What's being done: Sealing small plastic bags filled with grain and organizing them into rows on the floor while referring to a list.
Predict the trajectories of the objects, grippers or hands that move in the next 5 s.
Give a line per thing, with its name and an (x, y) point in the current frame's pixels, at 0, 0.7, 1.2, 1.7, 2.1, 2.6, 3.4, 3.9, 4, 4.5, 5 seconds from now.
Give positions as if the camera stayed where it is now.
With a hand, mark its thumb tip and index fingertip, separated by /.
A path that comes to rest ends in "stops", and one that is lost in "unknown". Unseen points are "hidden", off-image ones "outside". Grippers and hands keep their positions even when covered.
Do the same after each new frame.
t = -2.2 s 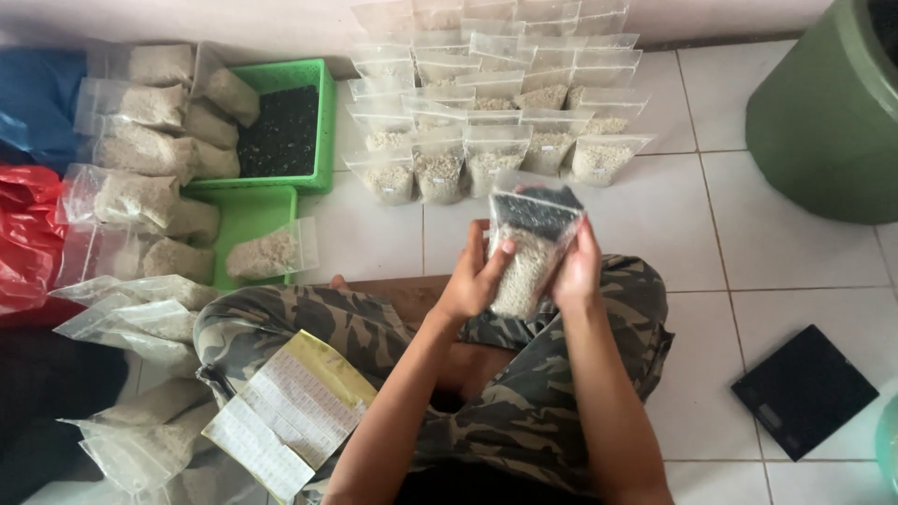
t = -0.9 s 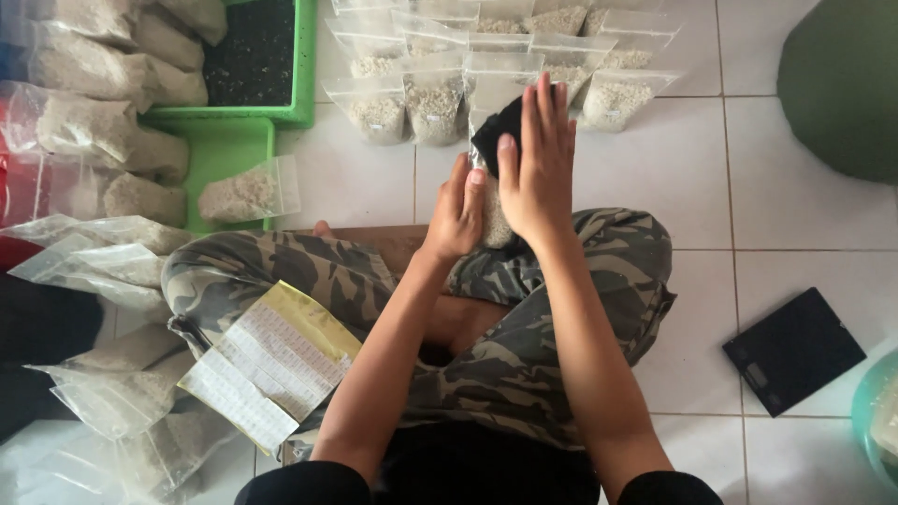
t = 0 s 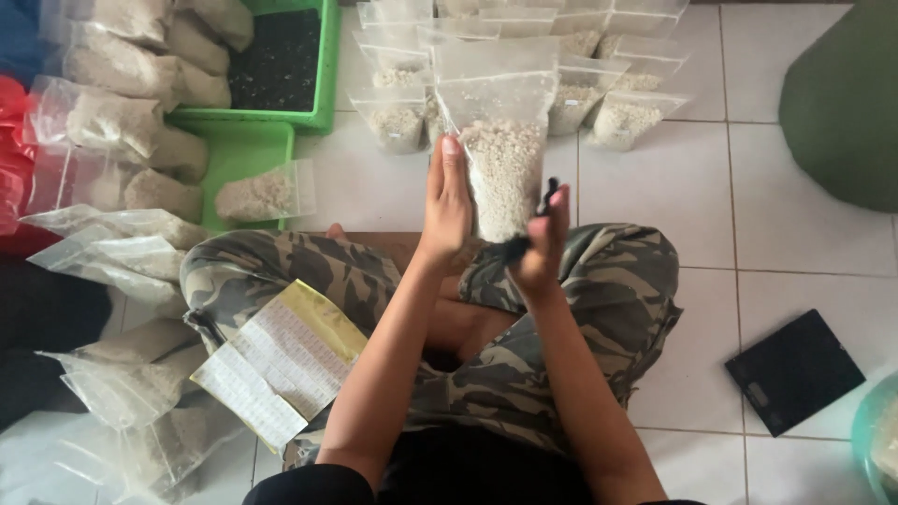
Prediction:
clear zip bag of grain: (500, 151) (487, 173) (522, 224) (453, 195) (434, 192) (472, 201) (460, 185) (464, 174) (461, 176) (476, 191) (474, 190)
black cloth: (533, 231) (506, 269) (488, 305) (526, 249) (540, 267) (452, 239) (472, 204) (489, 229) (507, 218) (527, 217) (527, 217)
left hand: (452, 142)/(472, 144) (441, 197)/(442, 161) (461, 217)/(486, 201) (519, 228)/(428, 179) (437, 204)/(419, 155) (444, 226)/(475, 195) (428, 184)/(479, 160) (399, 147)/(475, 125) (398, 149)/(465, 122) (439, 199)/(492, 182) (428, 169)/(443, 151)
right hand: (509, 244)/(524, 208) (554, 234)/(512, 224) (543, 236)/(508, 233) (503, 247)/(501, 256) (579, 250)/(561, 214) (440, 242)/(472, 168) (462, 208)/(500, 154) (479, 253)/(478, 230) (506, 232)/(501, 218) (540, 194)/(537, 179) (508, 160)/(507, 160)

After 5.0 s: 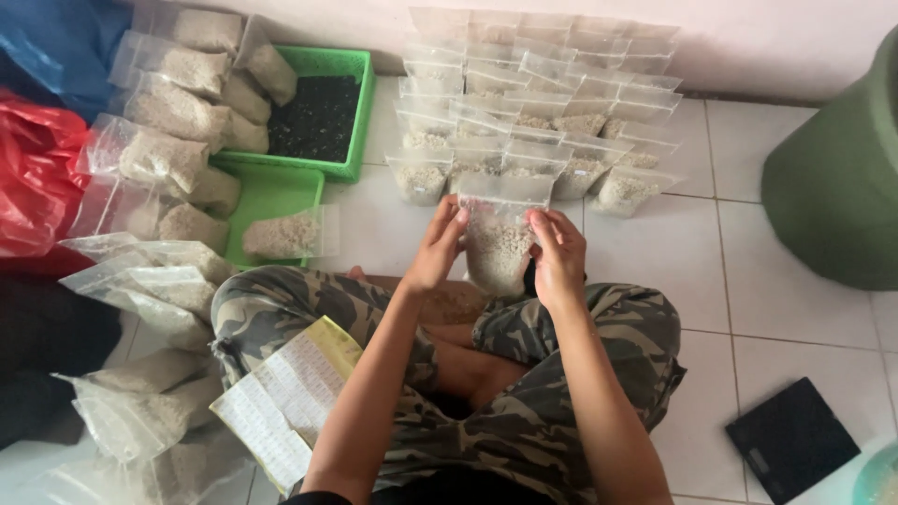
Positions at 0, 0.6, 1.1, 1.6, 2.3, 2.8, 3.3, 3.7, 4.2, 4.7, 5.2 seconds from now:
clear zip bag of grain: (498, 236) (479, 250) (484, 253) stops
left hand: (459, 214)/(472, 199) (459, 224)/(461, 223) (465, 230)/(465, 228) (465, 231)/(465, 231) (478, 241)/(475, 239) (487, 245)/(479, 243) (490, 246)/(484, 245) (490, 251)/(483, 248) (487, 243)/(482, 243) stops
right hand: (532, 211)/(530, 212) (507, 229)/(510, 229) (509, 230)/(511, 231) (508, 235)/(507, 236) (496, 243)/(498, 242) (486, 247)/(490, 246) (487, 246)/(489, 246) (486, 249)/(486, 249) (492, 245)/(495, 245) (496, 244)/(499, 244) (498, 240)/(501, 240)

